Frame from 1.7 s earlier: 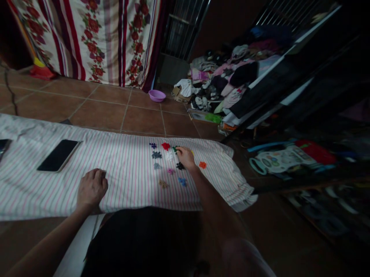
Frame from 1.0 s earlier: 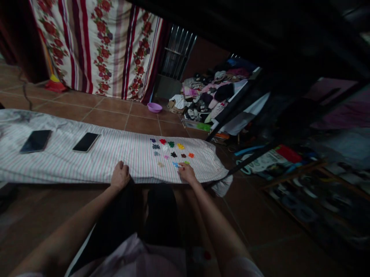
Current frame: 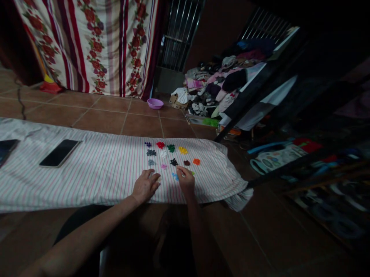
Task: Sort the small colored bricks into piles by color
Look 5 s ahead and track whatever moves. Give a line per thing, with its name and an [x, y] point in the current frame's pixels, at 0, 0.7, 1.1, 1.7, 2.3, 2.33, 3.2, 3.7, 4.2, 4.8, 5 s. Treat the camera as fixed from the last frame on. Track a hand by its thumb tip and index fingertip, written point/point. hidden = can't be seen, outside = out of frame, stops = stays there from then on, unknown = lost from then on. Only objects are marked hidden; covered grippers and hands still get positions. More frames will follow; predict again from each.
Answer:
right hand: [178, 169]/[176, 167] [170, 178]/[173, 172] [172, 177]/[171, 176] [169, 180]/[171, 176] [173, 177]/[173, 174] [174, 176]/[174, 174] [186, 173]/[185, 172] stops

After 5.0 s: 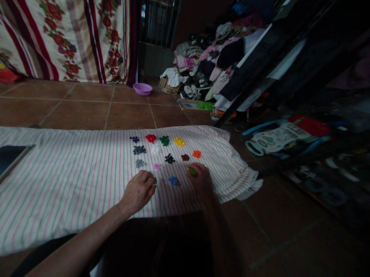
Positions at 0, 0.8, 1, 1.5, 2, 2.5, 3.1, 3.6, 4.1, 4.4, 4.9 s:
left hand: [155, 185]/[156, 185] [155, 182]/[156, 184] [145, 169]/[147, 168] [149, 166]/[147, 160] [144, 164]/[143, 163] [143, 164]/[145, 163] [143, 166]/[146, 162] [144, 167]/[148, 162] [142, 165]/[146, 162] [143, 165]/[146, 165] [145, 165]/[148, 163]
right hand: [188, 171]/[187, 168] [199, 165]/[196, 164] [198, 162]/[195, 160] [194, 160]/[190, 158] [187, 160]/[183, 158] [174, 157]/[170, 155] [167, 160]/[164, 154] [165, 160]/[161, 157] [168, 160]/[163, 158] [167, 159]/[163, 160] [167, 158]/[164, 157]

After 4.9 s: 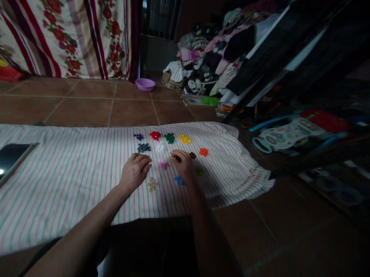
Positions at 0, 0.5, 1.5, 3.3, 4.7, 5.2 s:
left hand: [150, 164]/[152, 162] [148, 155]/[150, 149] [148, 156]/[149, 150] unknown
right hand: [172, 157]/[170, 155] [180, 154]/[174, 153] [182, 154]/[176, 153] [184, 154]/[178, 152] [188, 153]/[181, 151] [191, 153]/[184, 151]

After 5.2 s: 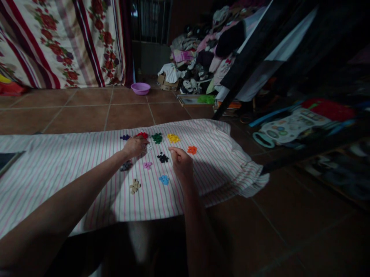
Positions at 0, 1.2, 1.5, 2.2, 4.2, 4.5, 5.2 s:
left hand: [144, 146]/[148, 144] [146, 148]/[149, 145] [143, 147]/[150, 142] [114, 212]/[129, 206] unknown
right hand: [174, 151]/[168, 149] [211, 153]/[204, 150] [210, 152]/[205, 150] [199, 149]/[196, 148] [115, 242]/[110, 230] [121, 239]/[124, 220] [123, 233]/[134, 214]

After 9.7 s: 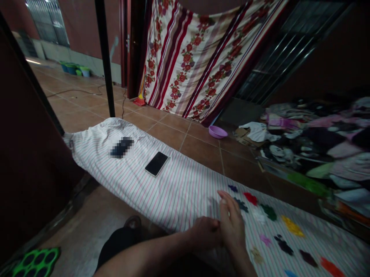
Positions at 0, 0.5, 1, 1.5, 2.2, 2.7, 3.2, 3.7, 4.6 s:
left hand: [221, 234]/[222, 245] [224, 218]/[228, 208] [230, 227]/[235, 204] [231, 221]/[237, 220] [233, 223]/[230, 223] [218, 210]/[223, 208] [227, 216]/[229, 211] [217, 230]/[217, 227] [225, 232]/[222, 227]
right hand: [222, 200]/[215, 193] [203, 219]/[199, 204] [217, 220]/[208, 207] [221, 199]/[211, 191] [235, 205]/[220, 195] unknown

